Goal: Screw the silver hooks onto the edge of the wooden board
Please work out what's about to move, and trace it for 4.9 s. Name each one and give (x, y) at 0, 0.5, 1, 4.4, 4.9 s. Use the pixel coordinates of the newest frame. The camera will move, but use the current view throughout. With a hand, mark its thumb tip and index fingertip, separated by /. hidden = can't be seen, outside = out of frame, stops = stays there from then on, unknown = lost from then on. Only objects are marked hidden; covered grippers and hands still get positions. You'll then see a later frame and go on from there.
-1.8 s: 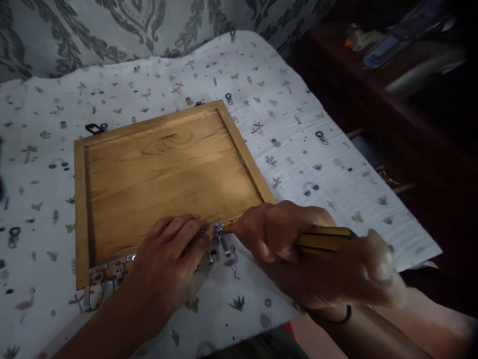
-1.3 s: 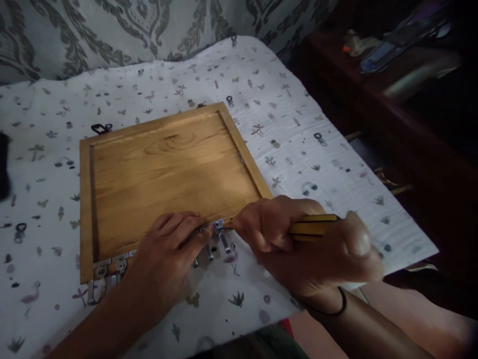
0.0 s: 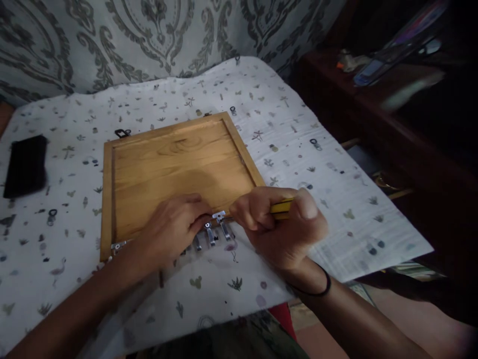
yellow and black screwdriver: (276, 207) (279, 214) (278, 221) hidden (264, 226)
right hand: (289, 182)/(277, 229) (319, 187)/(275, 230) (313, 201)/(272, 233) unknown

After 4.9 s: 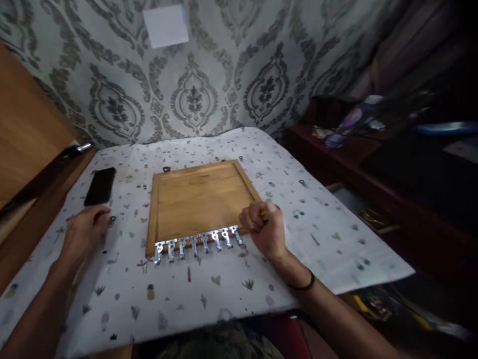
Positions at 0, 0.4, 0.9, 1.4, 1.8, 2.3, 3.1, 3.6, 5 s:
yellow and black screwdriver: (264, 215) (265, 214) hidden hidden hidden hidden hidden (274, 206) (261, 210)
left hand: (107, 213)/(111, 213) (208, 216)/(210, 218) (233, 225)/(236, 228) (235, 227)/(235, 232) (238, 228)/(235, 228) (239, 225)/(236, 228) (215, 232)/(228, 236) (219, 233)/(229, 236) (221, 236)/(228, 236)
right hand: (263, 197)/(263, 227) (269, 199)/(264, 226) (273, 198)/(266, 227) (273, 198)/(266, 227) (273, 198)/(267, 227) (275, 200)/(267, 228) (271, 200)/(266, 227) (281, 183)/(275, 220) (261, 188)/(264, 223)

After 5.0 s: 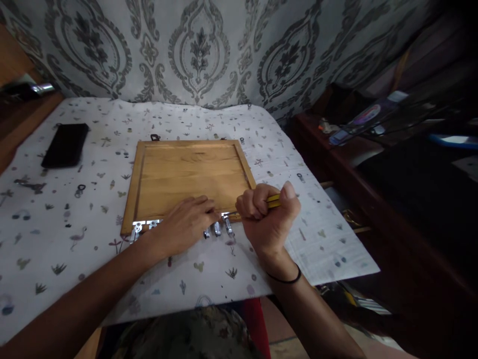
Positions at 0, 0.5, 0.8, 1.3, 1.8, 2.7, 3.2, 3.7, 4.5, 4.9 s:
yellow and black screwdriver: (270, 200) (268, 200) (260, 200) (259, 193) (259, 194) (247, 195) (250, 194) (251, 195) stops
right hand: (281, 173)/(267, 215) (279, 173)/(266, 215) (285, 176)/(258, 214) (285, 170)/(254, 202) (289, 170)/(256, 197) (266, 180)/(248, 185) (264, 180)/(256, 171) (257, 189)/(261, 181) (256, 193)/(255, 183) (259, 192)/(251, 177)

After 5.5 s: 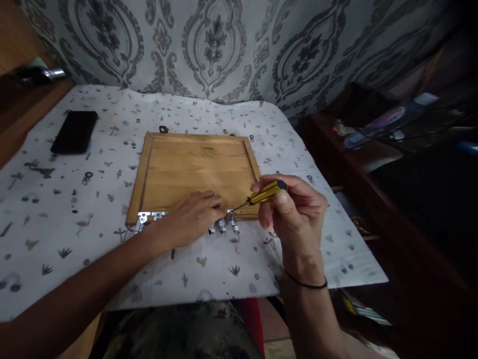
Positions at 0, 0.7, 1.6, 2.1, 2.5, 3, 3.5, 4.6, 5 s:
yellow and black screwdriver: (261, 195) (261, 196) (258, 195) (257, 196) (257, 195) (259, 188) (257, 190) (266, 187) (269, 194)
right hand: (272, 189)/(262, 179) (255, 192)/(268, 192) (249, 199)/(249, 193) (241, 198)/(246, 194) (238, 195)/(252, 197) (246, 188)/(246, 171) (276, 148)/(240, 197) (254, 165)/(236, 168) (288, 156)/(264, 166)

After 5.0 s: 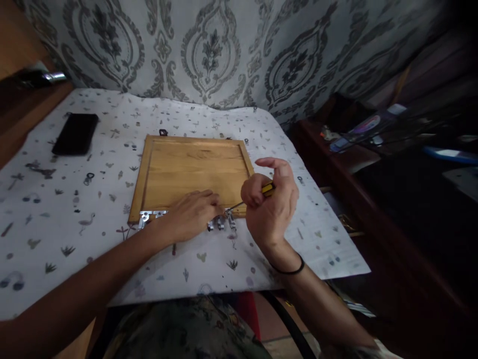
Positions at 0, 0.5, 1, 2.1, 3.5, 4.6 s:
yellow and black screwdriver: (264, 190) (247, 196) (240, 203) (237, 203) (260, 190) (258, 194)
right hand: (279, 157)/(258, 166) (260, 183)/(254, 201) (257, 159)/(266, 197) (247, 169)/(263, 196) (267, 154)/(249, 180) (249, 175)/(238, 174)

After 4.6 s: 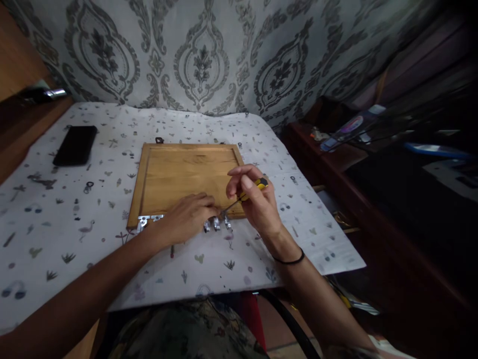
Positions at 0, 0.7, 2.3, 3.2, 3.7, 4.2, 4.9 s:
yellow and black screwdriver: (247, 193) (242, 194) (248, 168) (243, 200) hidden hidden hidden
left hand: (212, 215)/(220, 218) (211, 214)/(219, 220) (250, 179)/(252, 186) (255, 182)/(257, 188) (265, 190)/(272, 203) (270, 189)/(275, 205) (294, 171)/(276, 192)
right hand: (237, 176)/(229, 176) (241, 171)/(230, 178) (281, 161)/(238, 149) (225, 224)/(229, 231) (224, 223)/(227, 232) (222, 221)/(228, 236) (225, 221)/(232, 234)

